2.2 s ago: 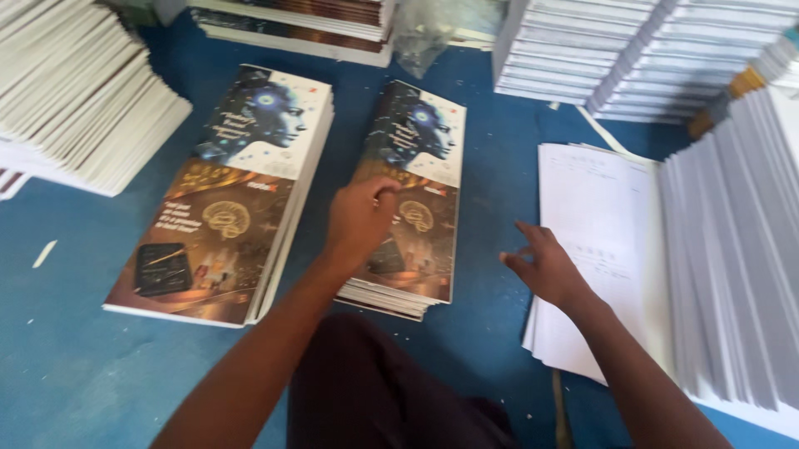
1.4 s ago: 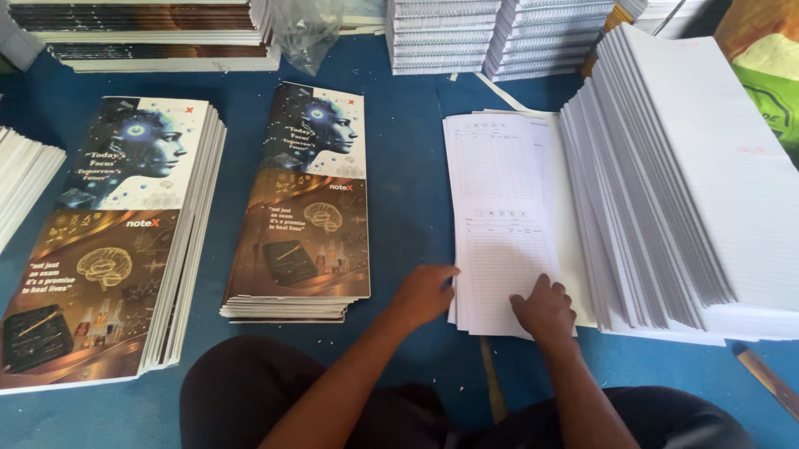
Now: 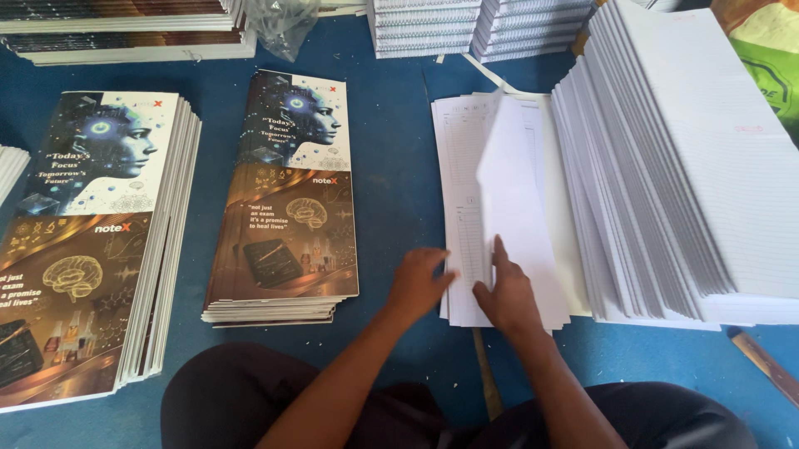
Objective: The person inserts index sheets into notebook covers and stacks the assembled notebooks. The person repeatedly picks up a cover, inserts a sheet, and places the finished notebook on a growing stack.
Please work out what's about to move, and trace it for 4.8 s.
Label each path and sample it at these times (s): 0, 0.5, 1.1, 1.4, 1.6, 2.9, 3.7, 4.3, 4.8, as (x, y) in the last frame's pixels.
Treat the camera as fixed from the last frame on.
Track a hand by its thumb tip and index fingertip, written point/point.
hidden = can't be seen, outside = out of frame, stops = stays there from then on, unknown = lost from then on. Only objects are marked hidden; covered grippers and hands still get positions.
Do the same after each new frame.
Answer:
folded white index sheet: (506, 212) (461, 202) (448, 213) (450, 215) stops
folded bundle of ruled pages: (727, 145) (727, 145) (727, 145) (727, 145) (727, 145) (727, 145) (709, 139) (700, 155) (710, 156)
left hand: (458, 275)/(448, 251) (419, 233)/(410, 228) (380, 245)/(375, 229) (379, 241)/(375, 238) (365, 251)/(356, 237) (388, 253)/(377, 236) (397, 255)/(387, 235) stops
right hand: (478, 286)/(504, 237) (429, 292)/(443, 242) (465, 294)/(487, 260) (466, 296)/(488, 261) (467, 297)/(489, 263) (689, 211)/(710, 193) (680, 182)/(689, 190) (713, 197)/(780, 221) (743, 185)/(751, 202)

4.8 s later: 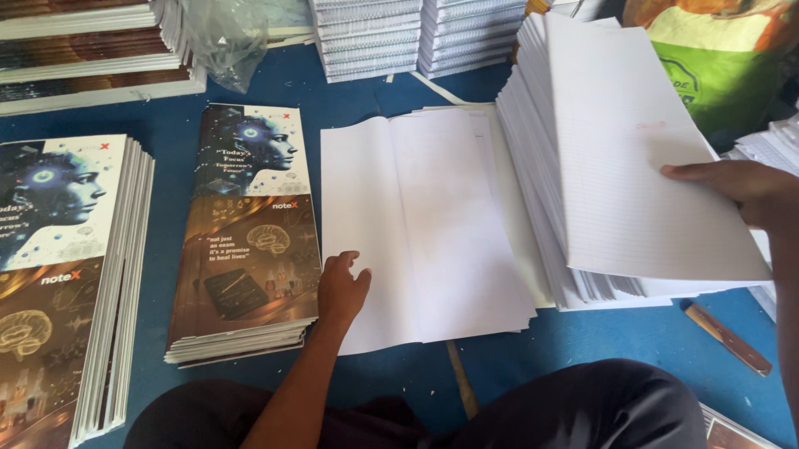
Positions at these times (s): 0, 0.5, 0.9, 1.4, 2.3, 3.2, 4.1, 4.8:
folded white index sheet: (416, 231) (411, 227) (397, 227) (390, 230) (435, 213) (409, 205) (400, 204) (400, 206)
folded bundle of ruled pages: (637, 150) (586, 134) (485, 184) (457, 207) (486, 215) hidden hidden hidden
left hand: (367, 271)/(354, 254) (362, 289)/(315, 265) (353, 305)/(326, 266) (331, 275)/(301, 251) (383, 263)/(382, 248) (352, 199)/(338, 188) (351, 206)/(340, 187) (349, 200)/(359, 203)
right hand: (664, 173)/(676, 187) (622, 166)/(626, 147) (510, 206)/(516, 181) (479, 223)/(487, 206) (471, 228)/(474, 215) (444, 223)/(444, 211) (435, 231)/(436, 217) (435, 231)/(437, 216)

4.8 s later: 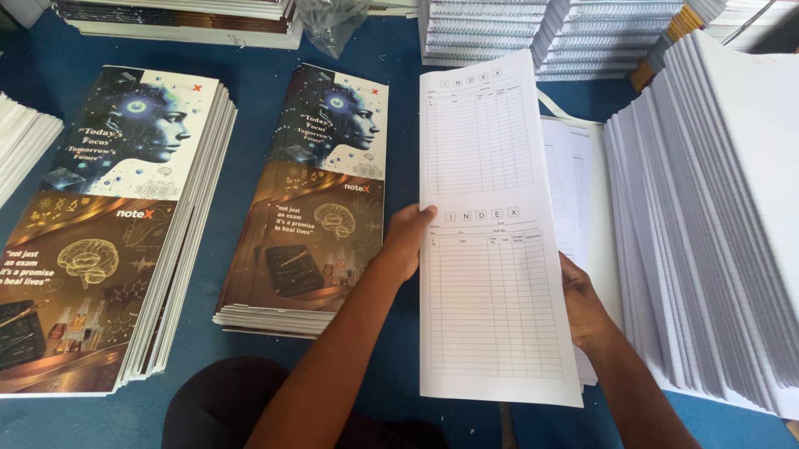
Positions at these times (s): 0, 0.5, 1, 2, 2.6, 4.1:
folded white index sheet: (489, 227) (491, 226) (491, 224) (503, 242) (528, 233) (518, 267)
left hand: (433, 207)/(441, 212) (437, 207)/(446, 210) (450, 202)/(454, 203) (465, 219)/(469, 215) (465, 246)/(468, 247) (468, 284)/(460, 272)
right hand: (529, 268)/(529, 248) (520, 278)/(521, 253) (535, 257)/(520, 261) (540, 259)/(540, 244) (561, 252)/(570, 228) (545, 272)/(551, 272)

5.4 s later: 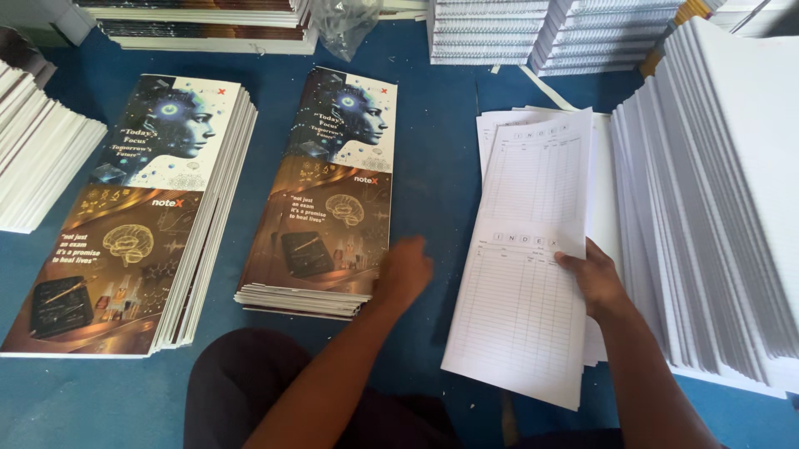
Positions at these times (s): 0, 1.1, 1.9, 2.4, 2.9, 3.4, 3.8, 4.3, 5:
folded white index sheet: (524, 249) (531, 251) (578, 242) (577, 243) (562, 245) (544, 352) hidden hidden hidden
printed noteX notebook cover: (331, 177) (352, 184) (426, 199) (448, 210) (480, 219) (516, 231) (522, 231) (510, 223) (514, 224)
left hand: (430, 257)/(421, 243) (401, 264)/(395, 233) (474, 280)/(459, 236) (470, 284)/(480, 251) (494, 300)/(513, 266) (536, 323)/(559, 294) (466, 232)/(452, 207) (444, 225)/(441, 203) (445, 225)/(441, 204)
right hand: (558, 255)/(565, 241) (566, 257)/(575, 241) (616, 247)/(627, 231) (617, 251)/(625, 234) (577, 249)/(587, 233) (553, 256)/(551, 229) (562, 245)/(562, 224) (549, 248)/(548, 228) (552, 246)/(551, 230)

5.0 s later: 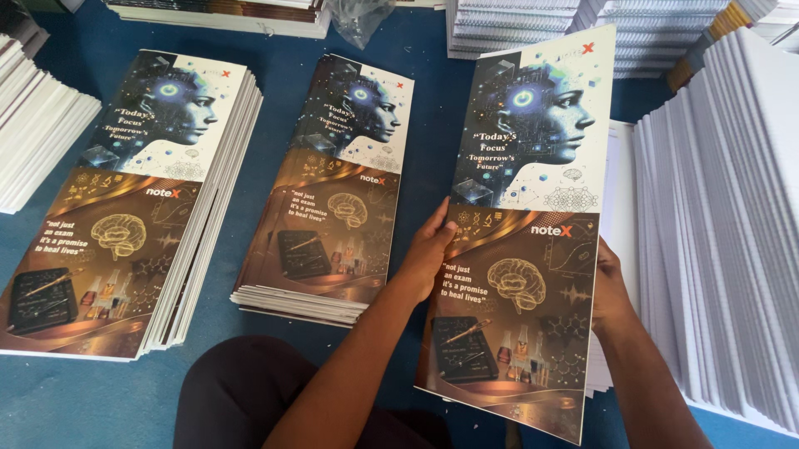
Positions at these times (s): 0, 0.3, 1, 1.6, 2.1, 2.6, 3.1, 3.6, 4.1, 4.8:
printed noteX notebook cover: (524, 227) (526, 226) (526, 225) (527, 224) (530, 223) (522, 237) (509, 258) (519, 248) (506, 250) (469, 177)
left hand: (453, 224)/(449, 202) (454, 223)/(451, 200) (455, 224)/(452, 200) (457, 227)/(454, 203) (463, 229)/(455, 202) (462, 236)/(455, 208) (459, 245)/(454, 223) (469, 275)/(471, 258) (462, 295)/(461, 274) (390, 224)/(396, 199)
right hand: (562, 252)/(561, 235) (563, 255)/(563, 237) (567, 254)/(565, 240) (568, 256)/(564, 243) (569, 265)/(569, 247) (561, 267)/(562, 237) (545, 261)/(545, 262) (561, 259)/(557, 248) (553, 273)/(548, 275) (505, 206)/(503, 192)

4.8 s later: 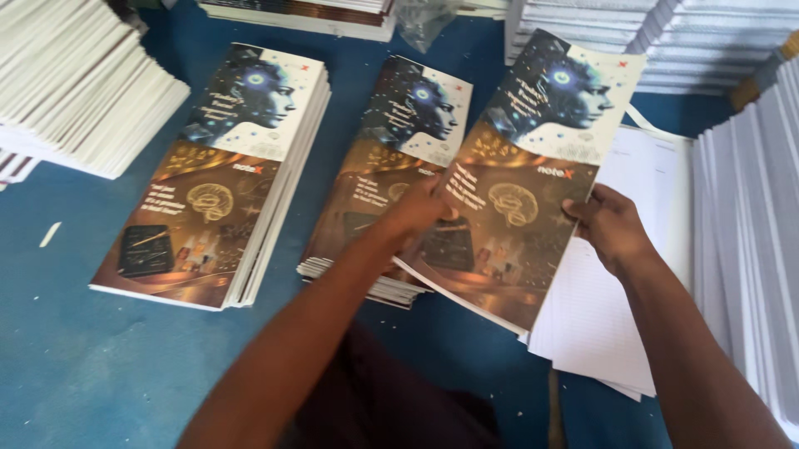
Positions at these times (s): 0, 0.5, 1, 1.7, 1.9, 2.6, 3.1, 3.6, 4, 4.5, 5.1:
printed noteX notebook cover: (527, 177) (337, 115) (218, 148) (223, 167) stops
left hand: (454, 213)/(460, 191) (254, 167)/(265, 138) (141, 206)/(145, 182) (149, 217)/(140, 206) (151, 218)/(142, 210) (169, 222)/(164, 182) (189, 206)/(174, 170) (390, 209)/(397, 183) (492, 270)/(509, 258) (542, 305)/(564, 288) (553, 343)/(571, 316)
right hand: (567, 202)/(564, 190) (367, 139)/(366, 121) (247, 179)/(247, 158) (247, 198)/(254, 186) (245, 199)/(257, 184) (247, 187)/(281, 163) (404, 195)/(417, 175) (543, 265)/(554, 242) (606, 323)/(643, 309) (603, 337)/(679, 338) (625, 328)/(688, 325)

